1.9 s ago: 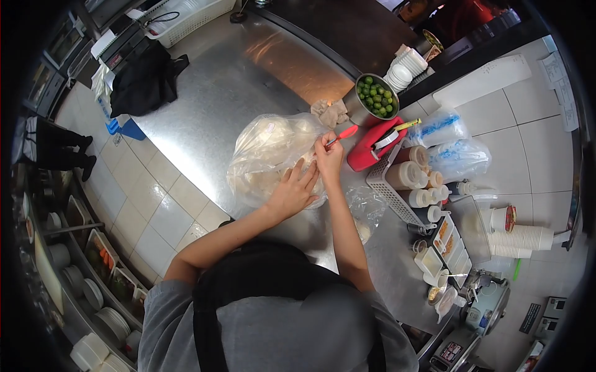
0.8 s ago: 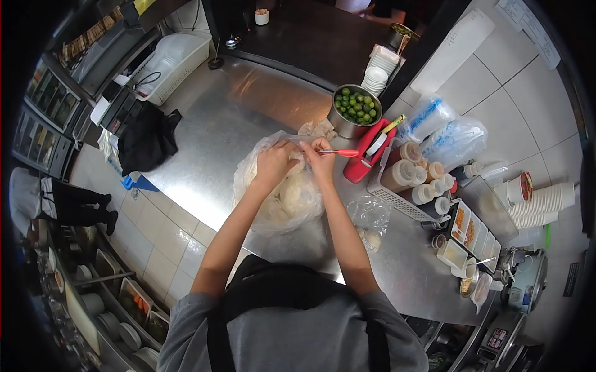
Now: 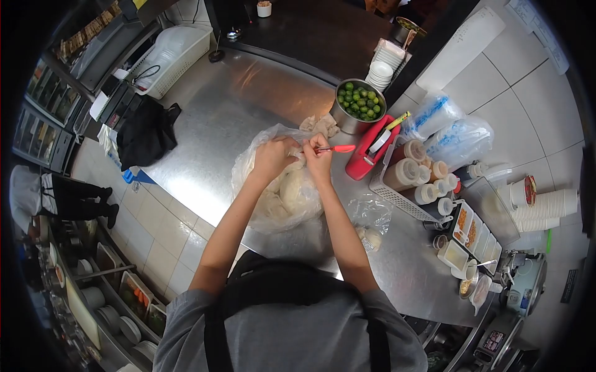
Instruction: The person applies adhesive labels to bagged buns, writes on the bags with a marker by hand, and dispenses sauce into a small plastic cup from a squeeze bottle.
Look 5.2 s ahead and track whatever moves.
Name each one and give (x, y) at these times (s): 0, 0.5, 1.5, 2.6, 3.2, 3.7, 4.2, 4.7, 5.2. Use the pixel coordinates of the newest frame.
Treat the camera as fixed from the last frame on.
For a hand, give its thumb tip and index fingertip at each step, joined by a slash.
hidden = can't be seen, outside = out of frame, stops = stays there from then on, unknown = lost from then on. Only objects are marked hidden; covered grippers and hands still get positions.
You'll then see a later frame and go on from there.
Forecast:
red marker pen: (332, 150) (334, 148) (311, 146) (259, 127) (265, 122) (290, 124) (310, 185) (297, 179) (295, 180)
large clear bag of buns: (277, 180) (278, 181) (263, 180) (266, 182) (266, 182) (264, 183) (268, 181) stops
left hand: (296, 161)/(295, 148) (295, 161)/(295, 148) (268, 170)/(259, 147) (275, 177)/(256, 148) (274, 177)/(255, 149) (269, 172)/(256, 145) (265, 184)/(257, 146) (269, 179)/(256, 147) (267, 178)/(257, 146)
right hand: (303, 140)/(311, 149) (305, 141)/(313, 149) (277, 137)/(282, 153) (245, 143)/(259, 146) (249, 141)/(262, 143) (265, 125)/(270, 137) (285, 176)/(289, 184) (275, 175)/(285, 179) (274, 177)/(283, 179)

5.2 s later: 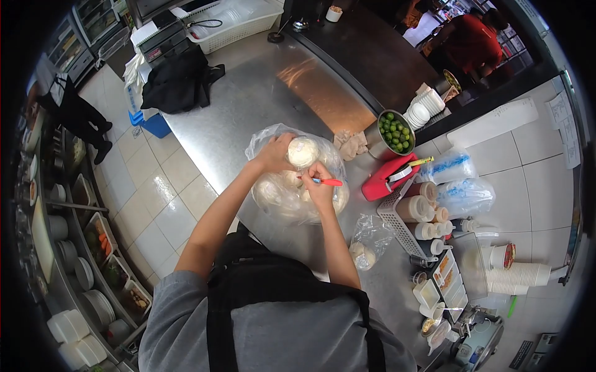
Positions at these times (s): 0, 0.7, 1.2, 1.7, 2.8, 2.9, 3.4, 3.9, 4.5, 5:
red marker pen: (322, 181) (323, 181) (327, 180) (328, 183) (282, 166) (280, 168) (277, 167) (278, 166) (330, 183) (328, 221)
left hand: (295, 171)/(296, 137) (296, 172)/(296, 137) (295, 172)/(296, 137) (255, 198)/(260, 157) (273, 198)/(266, 176) (274, 199)/(267, 177) (274, 199)/(266, 173) (274, 199)/(266, 173) (275, 221)/(277, 203) (280, 231)/(278, 220)
right hand: (304, 172)/(311, 177) (304, 172)/(312, 176) (308, 171)/(315, 175) (319, 162)/(304, 167) (256, 177)/(267, 181) (254, 177)/(266, 182) (255, 175)/(267, 181) (255, 173)/(268, 180) (307, 169)/(305, 184) (312, 207)/(308, 215)

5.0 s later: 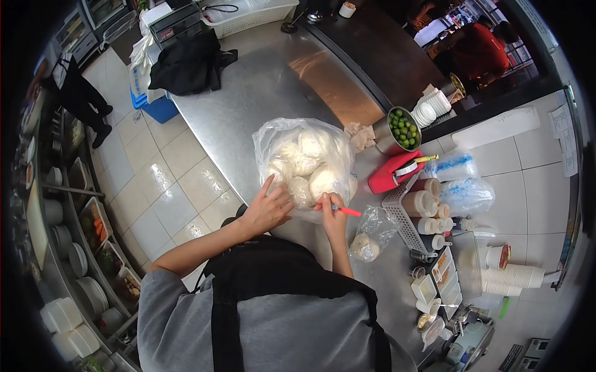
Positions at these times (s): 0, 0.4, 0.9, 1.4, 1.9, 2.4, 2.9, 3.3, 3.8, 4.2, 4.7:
red marker pen: (339, 209) (339, 216) (338, 222) (332, 212) (328, 211) (328, 211) (336, 206) (449, 165) (439, 153) hidden hidden
large clear bag of buns: (304, 167) (305, 169) (304, 170) (303, 169) (303, 169) (303, 169) (304, 169) (322, 170) (339, 180) (313, 170) (310, 172)
left hand: (290, 218)/(289, 206) (294, 204)/(295, 199) (296, 204)/(302, 197) (290, 210)/(302, 196) (290, 210)/(302, 196) (291, 210)/(302, 196) (290, 210)/(301, 196) (293, 205)/(306, 195) (291, 178)/(303, 159) (260, 110)/(270, 106) (290, 134)/(299, 138)
right hand: (324, 195)/(319, 203) (324, 201)/(319, 209) (318, 210)/(315, 217) (307, 195)/(314, 205) (305, 195)/(312, 206) (306, 194)/(313, 205) (307, 193)/(316, 203) (440, 153)/(438, 163) (440, 146)/(445, 150) (384, 229)/(388, 240) (389, 226)/(376, 224)

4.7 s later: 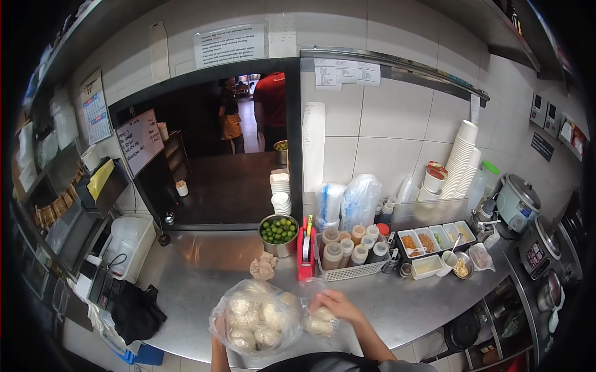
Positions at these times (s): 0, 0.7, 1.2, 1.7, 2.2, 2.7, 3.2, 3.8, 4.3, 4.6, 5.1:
large clear bag of buns: (256, 318) (270, 324) stops
small clear bag with one bun: (319, 314) (285, 309) stops
small white rectangular sauce dish: hidden hidden hidden hidden (277, 180) (277, 176) (264, 245) (281, 248) (286, 249) (287, 251) (274, 248)
large squeeze bottle of brown sauce: (332, 257) (332, 257) (332, 257) (332, 257) (332, 257) (332, 257) (334, 248) (329, 230) (325, 223) (329, 223) (322, 237)
left hand: (224, 310)/(233, 306) (226, 277)/(226, 271) (256, 240)/(256, 236) (278, 202)/(277, 203) (273, 189)/(264, 179) (275, 181)/(272, 181) (259, 247)/(258, 239) (283, 261)/(268, 229) (289, 262)/(274, 229) (289, 264)/(275, 233) (274, 261)/(262, 232)
right hand: (317, 297)/(312, 304) (273, 281)/(273, 279) (269, 272)/(264, 269) (340, 298)/(336, 295) (342, 305)/(338, 303) (339, 280)/(348, 266) (325, 253)/(351, 229) (321, 241)/(307, 223) (313, 235)/(302, 225) (314, 234)/(304, 226) (317, 252)/(325, 224)

